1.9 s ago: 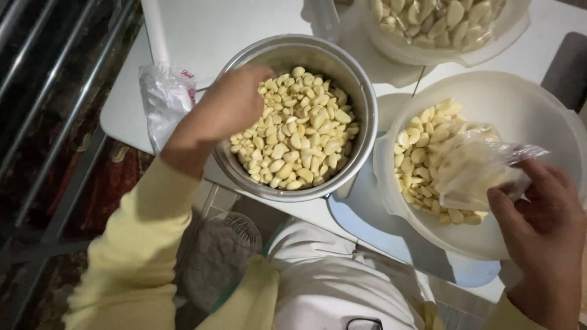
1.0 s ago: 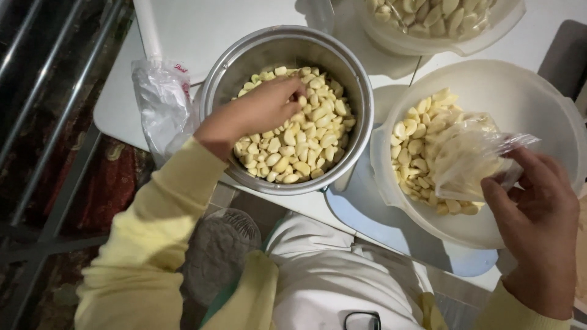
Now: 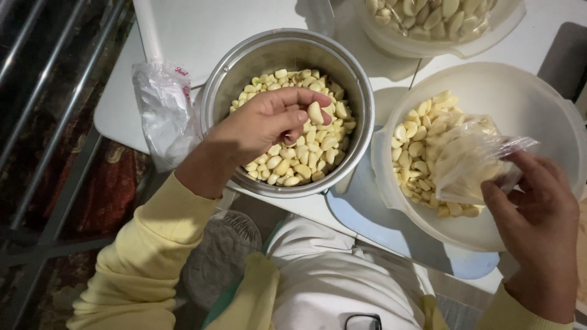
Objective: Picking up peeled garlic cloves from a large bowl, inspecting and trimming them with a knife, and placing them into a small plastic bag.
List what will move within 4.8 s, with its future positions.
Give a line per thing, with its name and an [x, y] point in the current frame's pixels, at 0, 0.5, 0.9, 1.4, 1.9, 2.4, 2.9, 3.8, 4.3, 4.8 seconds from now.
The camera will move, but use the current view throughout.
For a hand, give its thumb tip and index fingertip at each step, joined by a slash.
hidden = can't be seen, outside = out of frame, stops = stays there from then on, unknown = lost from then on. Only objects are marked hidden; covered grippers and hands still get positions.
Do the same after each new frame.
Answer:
small clear plastic bag with garlic: [472, 162] [471, 163] [486, 160] stops
peeled garlic clove: [316, 114] [348, 118] [402, 160] [401, 153] [398, 150] [388, 156] [390, 157] [384, 167] [394, 167] [396, 165]
left hand: [304, 116]/[327, 106] [336, 113]/[352, 104] [392, 152]/[394, 150] [389, 159]/[391, 149] [384, 158]/[385, 152] [368, 144]/[371, 141] [374, 170]/[369, 162] [369, 171]/[384, 168] [384, 182]/[387, 163] [381, 174]/[394, 169]
right hand: [487, 185]/[504, 152] [489, 171]/[505, 147] [403, 174]/[408, 147] [398, 164]/[408, 144] [399, 160]/[404, 141] [389, 170]/[403, 137] [387, 173]/[411, 141] [384, 182]/[409, 136] [394, 179]/[402, 156] [391, 176]/[404, 158]

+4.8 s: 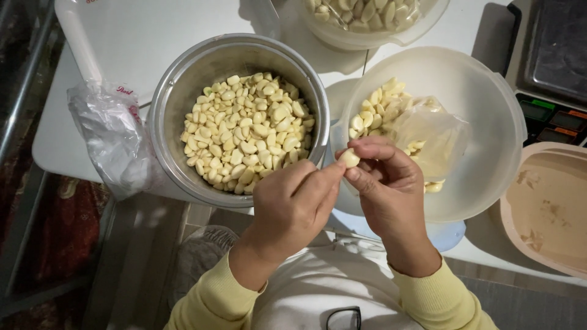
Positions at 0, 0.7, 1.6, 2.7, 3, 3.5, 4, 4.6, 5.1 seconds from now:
peeled garlic clove: [349, 159] [345, 167] [345, 175] [348, 190] [338, 201] [332, 212] [331, 206] [332, 196] hidden
peeled garlic clove: hidden hidden hidden hidden hidden hidden hidden [297, 110] [313, 147]
peeled garlic clove: hidden hidden hidden hidden hidden hidden hidden [277, 121] [295, 147]
left hand: [334, 171]/[345, 164] [319, 166]/[320, 166] [329, 184]/[336, 185] [325, 202]/[320, 209] [306, 215]/[320, 200] [295, 137]/[290, 117] [265, 105]/[281, 107] [289, 130]/[297, 120] [305, 156]/[317, 138]
right hand: [348, 170]/[357, 150] [345, 177]/[352, 153] [345, 187]/[352, 163] [350, 200]/[356, 190] [344, 206]/[325, 189] [336, 200]/[324, 190] [333, 194]/[324, 183] [337, 182]/[316, 162] [319, 157]/[310, 143]

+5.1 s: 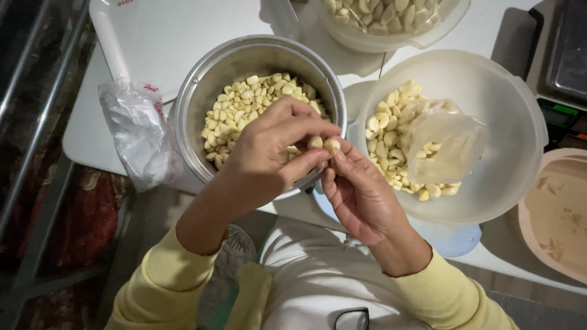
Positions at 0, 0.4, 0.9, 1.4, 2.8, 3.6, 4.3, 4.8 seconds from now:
small knife with dark green handle: [313, 186] [313, 186] [313, 186] [327, 191] [298, 222] [378, 196] [401, 194] [401, 192]
peeled garlic clove: [316, 143] [318, 142] [333, 159] [344, 155] [429, 191] [399, 177] [405, 179] [405, 179]
left hand: [325, 153]/[337, 135] [323, 149]/[324, 136] [327, 158]/[331, 151] [329, 212]/[343, 202] [290, 240]/[294, 224] [359, 225]/[371, 200] [387, 212]/[403, 176] [384, 212]/[400, 179]
right hand: [336, 155]/[327, 142] [340, 154]/[336, 137] [341, 163]/[332, 153] [358, 159]/[347, 145] [434, 201]/[424, 187] [416, 185]/[397, 164] [415, 188]/[400, 166] [417, 189]/[396, 169]

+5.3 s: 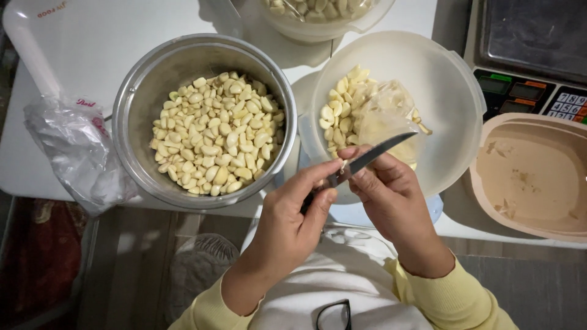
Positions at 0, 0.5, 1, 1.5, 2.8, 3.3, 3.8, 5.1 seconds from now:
small clear plastic bag with garlic: [388, 117] [388, 117] [388, 117] [388, 117] [372, 114] [381, 108] stops
small knife with dark green handle: [345, 172] [342, 168] [342, 168] [318, 190] [198, 85] [229, 102] [288, 133] [303, 149]
peeled garlic clove: hidden hidden hidden hidden hidden [199, 98] hidden [314, 132]
left hand: [330, 192]/[340, 163] [331, 187]/[339, 164] [329, 190]/[338, 170] [308, 209]/[315, 186] [182, 107]/[199, 106] [194, 108]/[202, 94] [286, 148]/[289, 99] [285, 170]/[299, 133]
right hand: [360, 172]/[349, 155] [353, 168]/[349, 146] [358, 167]/[347, 148] [405, 182]/[405, 182] [380, 131]/[368, 99] [393, 131]/[387, 116] [300, 145]/[294, 118] [322, 143]/[315, 121]

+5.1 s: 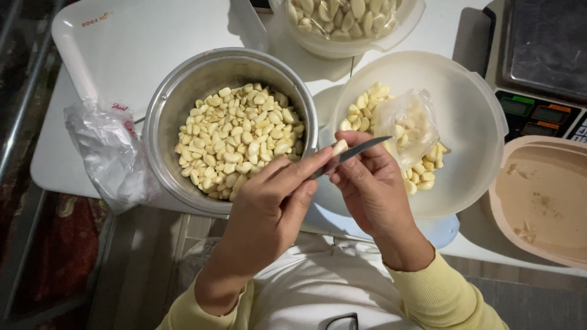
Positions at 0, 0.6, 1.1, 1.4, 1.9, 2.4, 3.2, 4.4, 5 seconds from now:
small knife with dark green handle: [330, 164] [322, 153] [335, 169] [326, 152] [337, 172] [335, 161] [335, 172] hidden [402, 109]
peeled garlic clove: [339, 148] [337, 154] [342, 150] [338, 156] [343, 153] [340, 163] [342, 156] hidden hidden
left hand: [312, 183]/[328, 149] [307, 177]/[321, 144] [318, 187]/[335, 151] [309, 174]/[319, 145] [320, 190]/[337, 154] [316, 181]/[331, 149] [320, 189]/[337, 154] [248, 159]/[250, 125] [385, 116]/[387, 125]
right hand: [347, 159]/[340, 137] [345, 158]/[337, 138] [349, 163]/[341, 139] [350, 162]/[343, 149] [354, 167]/[339, 140] [351, 165]/[339, 141] [349, 167]/[341, 142] [421, 141]/[423, 115] [428, 148]/[427, 123]

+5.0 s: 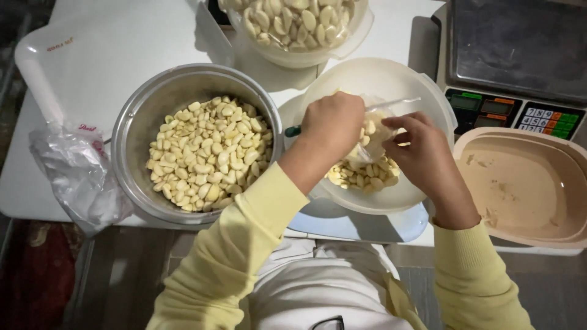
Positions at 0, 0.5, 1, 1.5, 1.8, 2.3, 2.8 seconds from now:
small clear plastic bag with garlic: [372, 133] [368, 130] [360, 128] stops
small knife with dark green handle: [362, 111] [360, 90] [332, 117] [163, 140] hidden hidden hidden
left hand: [347, 119]/[350, 127] [331, 111]/[341, 101] [333, 133]/[340, 118] [151, 168]/[156, 145] [190, 158]/[214, 131] [219, 135]/[245, 125] [231, 124]/[253, 121]
right hand: [389, 145]/[386, 122] [402, 143]/[399, 107] [384, 142]/[380, 108] [432, 135]/[428, 127] [418, 163]/[423, 153] [387, 172]/[395, 163] [390, 172]/[397, 168]

